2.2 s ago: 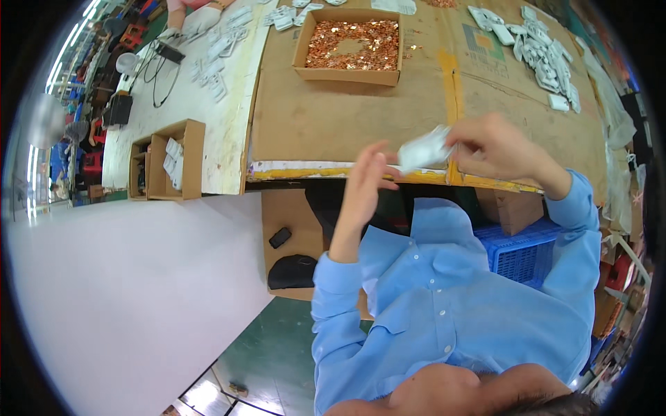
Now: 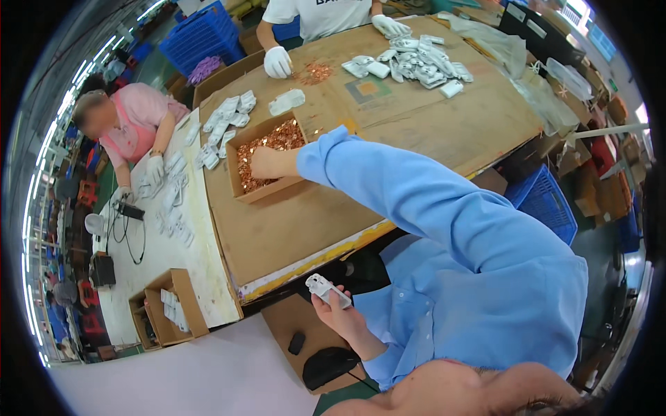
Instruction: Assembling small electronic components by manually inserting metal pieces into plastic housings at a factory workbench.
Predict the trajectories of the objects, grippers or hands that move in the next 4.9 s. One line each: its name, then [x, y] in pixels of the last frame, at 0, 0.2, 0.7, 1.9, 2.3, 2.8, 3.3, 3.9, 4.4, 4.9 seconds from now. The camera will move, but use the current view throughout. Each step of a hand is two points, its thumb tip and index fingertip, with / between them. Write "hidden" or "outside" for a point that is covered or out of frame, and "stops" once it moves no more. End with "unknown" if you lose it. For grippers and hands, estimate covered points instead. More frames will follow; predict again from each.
white plastic housing: [328, 291] [330, 292] [333, 266] [360, 248] [359, 252] [366, 253] [365, 243] [363, 247] [368, 250] [370, 249]
left hand: [331, 292]/[315, 284] [332, 291]/[319, 283] [340, 263]/[324, 255] [355, 241]/[347, 232] [355, 242]/[352, 237] [364, 240]/[359, 239] [367, 237]/[358, 231] [364, 242]/[356, 237] [365, 245]/[360, 242] [367, 247]/[362, 240]
right hand: [264, 172]/[264, 171] [269, 166]/[269, 165] [311, 213]/[314, 209] [366, 239]/[366, 235] [367, 243]/[368, 238] [370, 242]/[368, 236] [376, 234]/[374, 229] [366, 236]/[364, 228] [371, 238]/[367, 226] [375, 242]/[370, 230]

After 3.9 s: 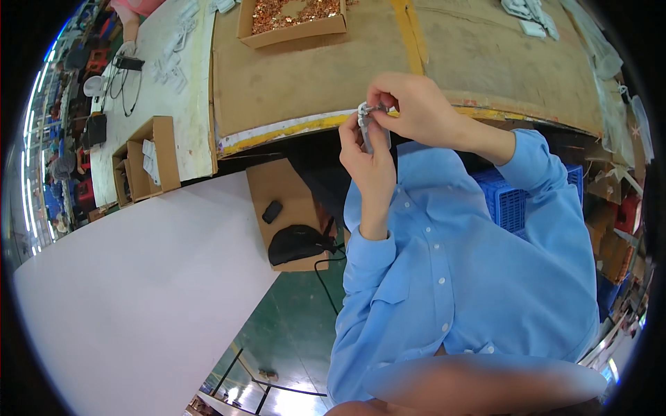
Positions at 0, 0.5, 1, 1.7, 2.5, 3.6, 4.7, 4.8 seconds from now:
white plastic housing: [370, 126] [375, 132] [378, 132] [380, 137] [376, 137] [373, 141] [186, 94] [178, 92]
small copper metal piece: [371, 108] [376, 115] [378, 117] [382, 124] hidden hidden hidden hidden
left hand: [374, 121]/[366, 113] [373, 125]/[369, 120] [375, 128]/[372, 118] [377, 133]/[374, 124] [373, 133]/[374, 128] [380, 133]/[378, 129] [189, 93]/[180, 100] [183, 89]/[168, 99]
right hand: [379, 114]/[379, 105] [384, 119]/[383, 103] [387, 126]/[385, 110] [388, 128]/[387, 116] [380, 133]/[383, 122] [386, 140]/[383, 125] [526, 33]/[543, 31] [523, 32]/[543, 29]

